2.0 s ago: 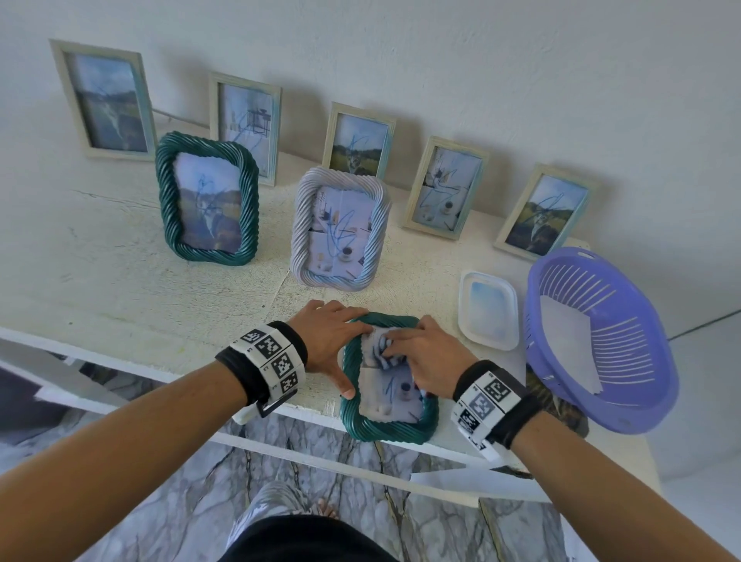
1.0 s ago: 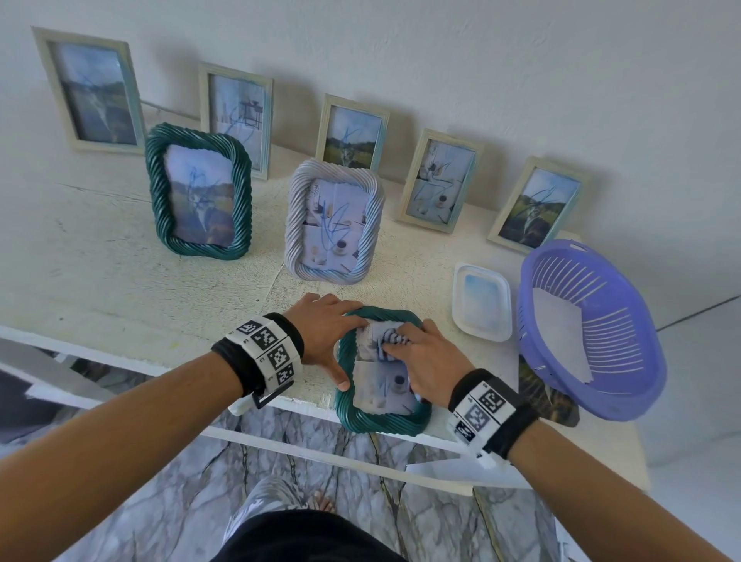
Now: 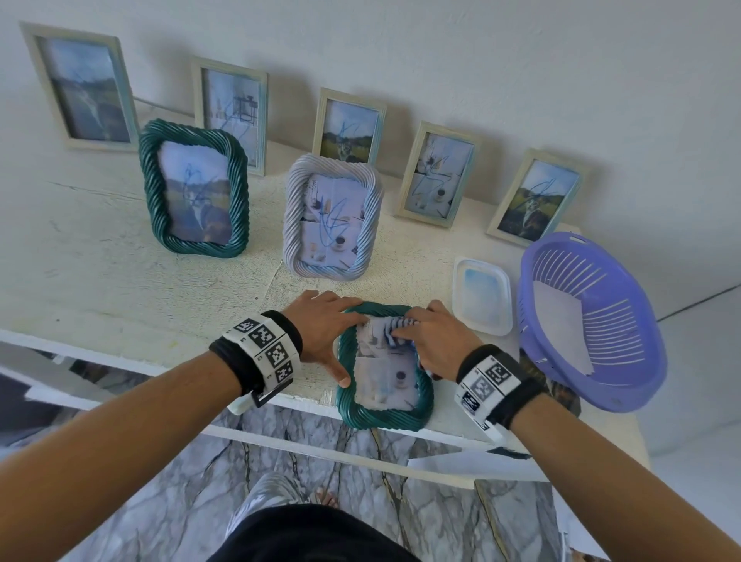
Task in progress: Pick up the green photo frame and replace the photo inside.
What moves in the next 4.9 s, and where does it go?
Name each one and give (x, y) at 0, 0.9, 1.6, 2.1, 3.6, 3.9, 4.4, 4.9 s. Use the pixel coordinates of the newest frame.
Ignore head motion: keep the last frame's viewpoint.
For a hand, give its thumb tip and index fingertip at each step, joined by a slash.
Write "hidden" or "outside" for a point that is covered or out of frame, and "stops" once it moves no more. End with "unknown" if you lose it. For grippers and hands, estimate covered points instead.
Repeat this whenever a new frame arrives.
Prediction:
green rope-pattern photo frame: (386, 366) (384, 365) (384, 365) (384, 367) (391, 371) (392, 370) (393, 371) (407, 370)
striped cloth: (396, 328) (378, 391) (389, 389) (374, 337) (456, 346) (480, 280) (504, 289) (504, 289)
left hand: (351, 386)/(368, 315) (351, 387)/(368, 314) (351, 387)/(367, 316) (351, 388)/(368, 316) (353, 385)/(364, 304) (357, 388)/(364, 305) (356, 384)/(359, 302) (400, 371)/(375, 327)
right hand: (414, 340)/(390, 327) (393, 414)/(368, 397) (397, 419)/(377, 402) (382, 360)/(361, 340) (453, 329)/(431, 317) (469, 279)/(479, 264) (445, 314)/(451, 293) (431, 346)/(426, 354)

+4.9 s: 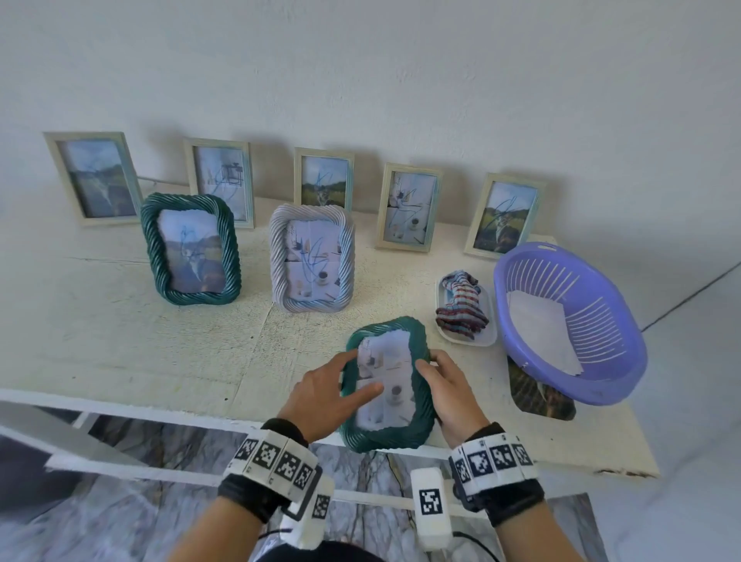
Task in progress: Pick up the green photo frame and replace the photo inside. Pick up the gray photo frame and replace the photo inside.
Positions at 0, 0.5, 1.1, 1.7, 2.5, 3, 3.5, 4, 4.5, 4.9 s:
green rope-pattern photo frame: (388, 384) (373, 353) (373, 356) (404, 329) (407, 270) stops
gray rope-pattern photo frame: (313, 258) (313, 258) (313, 258) (313, 258) (313, 258) (313, 258) (313, 257) (309, 297) (321, 372) (312, 364)
still-life collage photo: (313, 261) (313, 261) (313, 261) (313, 261) (313, 261) (313, 261) (313, 259) (309, 297) (322, 372) (310, 359)
left hand: (383, 386)/(360, 350) (382, 339)/(370, 314) (389, 360)/(359, 306) (363, 285)/(376, 278) (382, 272)/(366, 241) (364, 282)/(360, 254) (291, 255)/(266, 229) (271, 283)/(265, 257) (301, 377)/(271, 322) (300, 366)/(286, 314)
right hand: (414, 361)/(411, 370) (376, 373)/(381, 346) (422, 356)/(408, 348) (456, 291)/(421, 286) (448, 247)/(417, 256) (456, 243)/(453, 249) (335, 258)/(350, 225) (347, 283)/(345, 269) (346, 352)/(353, 335) (345, 333)/(327, 331)

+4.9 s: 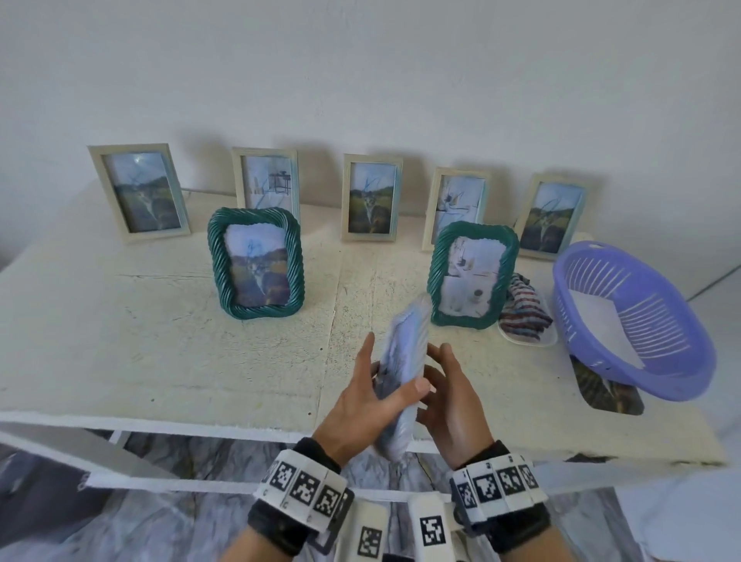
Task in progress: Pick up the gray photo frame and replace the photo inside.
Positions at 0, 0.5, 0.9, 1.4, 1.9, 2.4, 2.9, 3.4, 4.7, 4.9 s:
gray rope-pattern photo frame: (402, 375) (400, 380) (403, 393) stops
brown frame backing board with stand: hidden (405, 380) (408, 392) stops
left hand: (425, 383)/(373, 327) (364, 375)/(362, 361) (361, 382)/(362, 379) (361, 383)/(360, 380) (374, 351)/(364, 343) (379, 342)/(365, 344) (404, 403)/(368, 341) (403, 416)/(363, 345) (371, 430)/(373, 375) (372, 431)/(374, 375)
right hand: (441, 344)/(414, 342) (453, 355)/(440, 363) (444, 372)/(444, 361) (441, 372)/(437, 358) (425, 397)/(423, 367) (424, 398)/(424, 369) (450, 415)/(433, 408) (458, 439)/(442, 448) (407, 417)/(417, 418) (383, 416)/(417, 387)

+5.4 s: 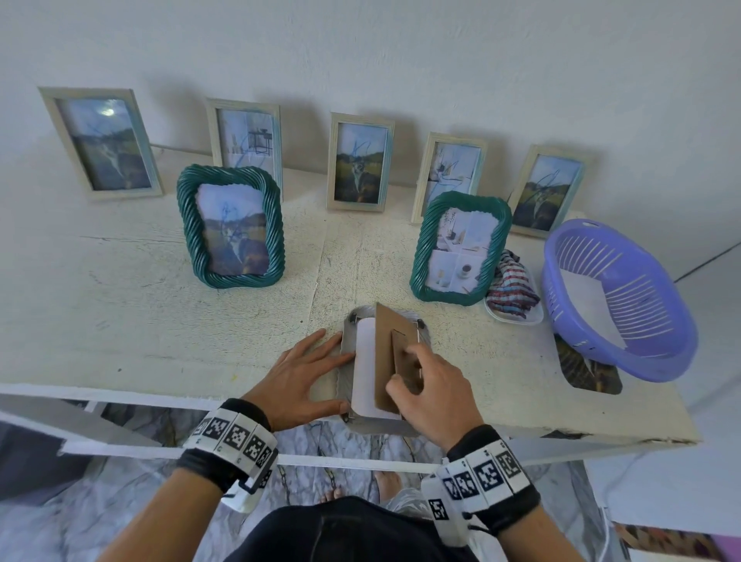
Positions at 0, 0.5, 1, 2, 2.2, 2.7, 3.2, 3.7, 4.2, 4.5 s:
brown frame backing board with stand: (396, 358) (466, 358) (464, 367) (471, 370) stops
still-life collage photo: (366, 367) (366, 367) (366, 367) (393, 359) (393, 349) (422, 340) (521, 365) (617, 403) (616, 384) (601, 363)
purple plastic basket: (619, 299) (619, 299) (619, 299) (619, 299) (619, 299) (619, 299) (619, 299) (619, 299) (632, 291) (635, 292)
left hand: (350, 406)/(355, 349) (350, 407)/(356, 352) (352, 405)/(356, 351) (354, 404)/(356, 349) (352, 405)/(356, 349) (353, 403)/(356, 351) (351, 393)/(353, 340) (536, 336)/(536, 311) (583, 314)/(582, 303) (583, 316)/(583, 304)
right hand: (390, 375)/(400, 351) (491, 362)/(472, 348) (458, 383)/(459, 362) (387, 408)/(389, 393) (400, 392)/(392, 384) (441, 375)/(435, 342) (548, 393)/(562, 360) (631, 457)/(620, 427) (622, 426)/(611, 396) (610, 384)/(596, 359)

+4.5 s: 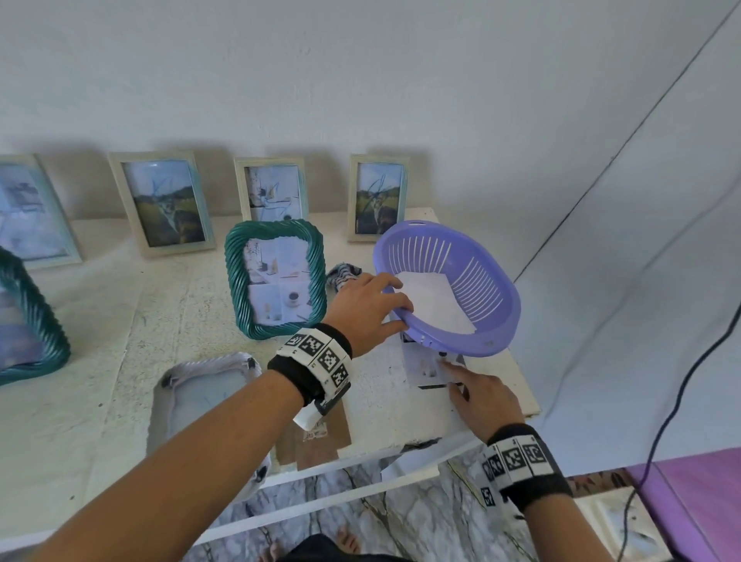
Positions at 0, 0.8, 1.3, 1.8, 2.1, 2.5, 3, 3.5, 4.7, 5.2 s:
brown frame backing board with stand: (313, 429) (313, 429) (313, 429) (313, 429) (313, 429) (313, 429) (313, 429) (313, 429) (286, 409) (203, 432)
white-backed photo with rounded corners: (434, 302) (434, 302) (429, 308) (435, 253) (346, 301) (213, 386) (205, 421) (208, 432) (210, 431) hidden
purple plastic basket: (447, 287) (447, 298) (445, 297) (433, 303) stops
left hand: (406, 322)/(407, 309) (411, 344)/(410, 321) (413, 341)/(411, 321) (384, 314)/(386, 300) (301, 315)/(301, 286) (174, 410)/(175, 400) (173, 441)/(164, 433) (176, 447)/(165, 410) (160, 441)/(159, 413) (147, 448)/(164, 416)
right hand: (452, 380)/(440, 357) (429, 276)/(427, 261) (421, 310)/(422, 278) (450, 212)/(430, 208) (371, 248)/(352, 235) (253, 392)/(246, 369) (236, 420)/(235, 406) (237, 427)/(231, 401) (265, 411)/(301, 398) (176, 436)/(227, 411)

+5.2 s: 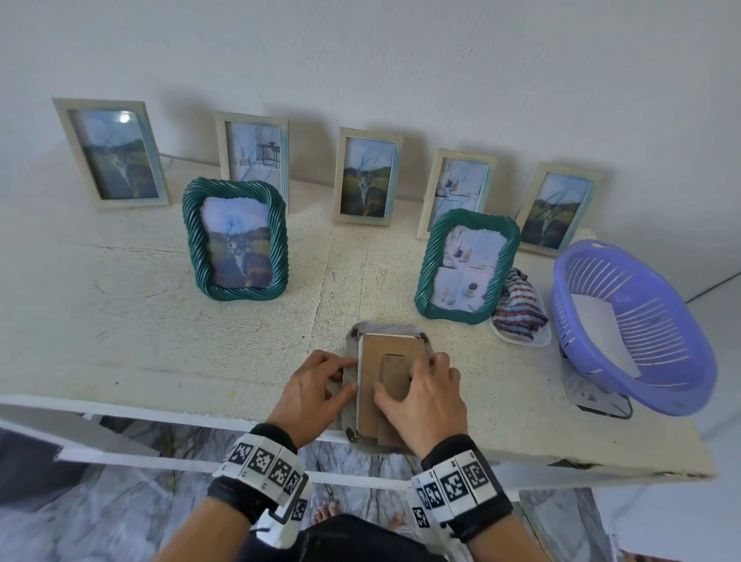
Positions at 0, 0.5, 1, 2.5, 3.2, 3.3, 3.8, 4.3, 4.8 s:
left hand: (355, 384)/(356, 361) (354, 386)/(357, 364) (390, 406)/(393, 371) (392, 421)/(395, 396) (392, 422)/(395, 395) (393, 421)/(395, 394) (393, 421)/(395, 395) (372, 370)/(367, 345) (359, 347)/(356, 332)
right hand: (374, 382)/(410, 374) (372, 385)/(407, 370) (436, 405)/(434, 405) (429, 441)/(432, 446) (427, 365)/(428, 337) (427, 360)/(427, 334) (427, 361)/(420, 334) (404, 383)/(404, 353) (406, 383)/(404, 353)

